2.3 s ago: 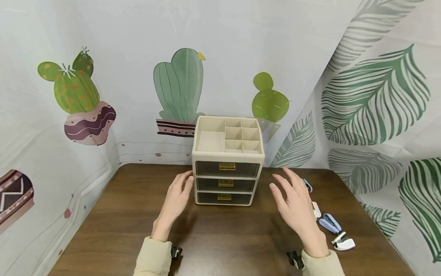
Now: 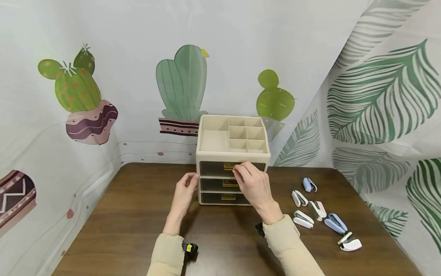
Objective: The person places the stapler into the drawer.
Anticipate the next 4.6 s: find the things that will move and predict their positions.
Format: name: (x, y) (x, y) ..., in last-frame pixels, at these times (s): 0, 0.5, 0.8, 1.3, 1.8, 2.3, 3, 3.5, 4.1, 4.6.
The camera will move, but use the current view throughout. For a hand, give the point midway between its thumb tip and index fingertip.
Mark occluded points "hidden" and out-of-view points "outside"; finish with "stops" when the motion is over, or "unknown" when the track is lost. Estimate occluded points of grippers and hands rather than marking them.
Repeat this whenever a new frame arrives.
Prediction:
clear plastic drawer with gold handle: (230, 169) (231, 172) (232, 177) (233, 182) (234, 186) stops
right hand: (235, 169) (236, 174) (237, 180) (239, 188) (240, 195) (238, 201) (254, 201) (306, 184) (312, 204) (310, 224)

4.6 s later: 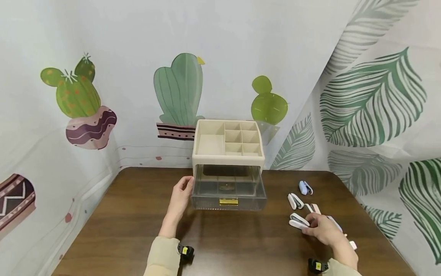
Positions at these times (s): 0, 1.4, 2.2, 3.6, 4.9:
white mini stapler: (299, 222) (298, 205) (299, 195) (234, 172) (209, 185)
right hand: (306, 226) (299, 212) (302, 199) (237, 175) (214, 187)

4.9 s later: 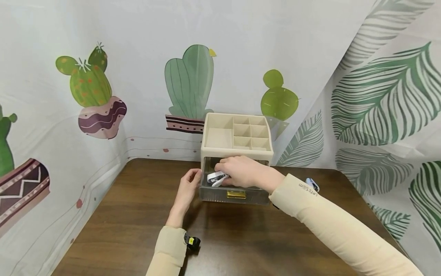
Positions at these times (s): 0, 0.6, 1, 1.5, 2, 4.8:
right hand: (222, 181) (218, 178) (224, 172) (266, 165) (323, 183) (355, 223)

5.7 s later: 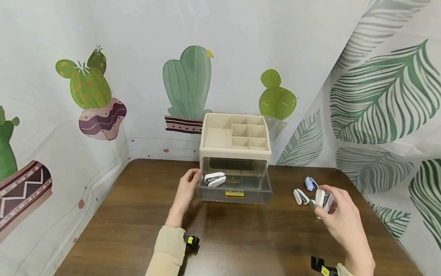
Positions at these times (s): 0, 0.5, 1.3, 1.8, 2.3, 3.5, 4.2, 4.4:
white mini stapler: (323, 201) (295, 181) (243, 170) (236, 176) stops
right hand: (320, 197) (291, 179) (240, 172) (234, 178) (231, 178) (293, 168) (332, 194) (338, 198)

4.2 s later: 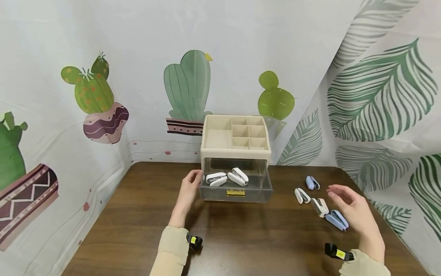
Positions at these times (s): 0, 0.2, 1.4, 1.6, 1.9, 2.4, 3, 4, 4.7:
blue mini stapler: (337, 220) (337, 220) (336, 218) (336, 219) (338, 218) (346, 209) (336, 193) (278, 175) (254, 179)
right hand: (331, 192) (338, 195) (337, 215) (337, 217) (340, 216) (347, 207) (337, 190) (276, 175) (250, 180)

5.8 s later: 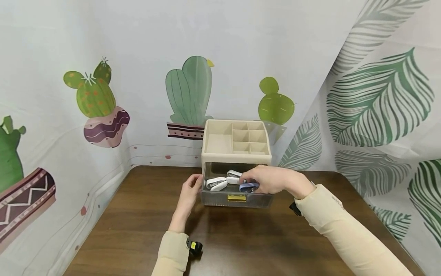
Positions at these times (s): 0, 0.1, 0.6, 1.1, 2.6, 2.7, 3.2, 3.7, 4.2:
clear plastic drawer with gold handle: (236, 192) (236, 192) (236, 192) (236, 192) (236, 190) (236, 190) (235, 185) (235, 174) (234, 169)
right hand: (248, 190) (248, 190) (246, 183) (253, 180) (240, 203) (240, 203) (239, 196) (238, 180) (237, 171)

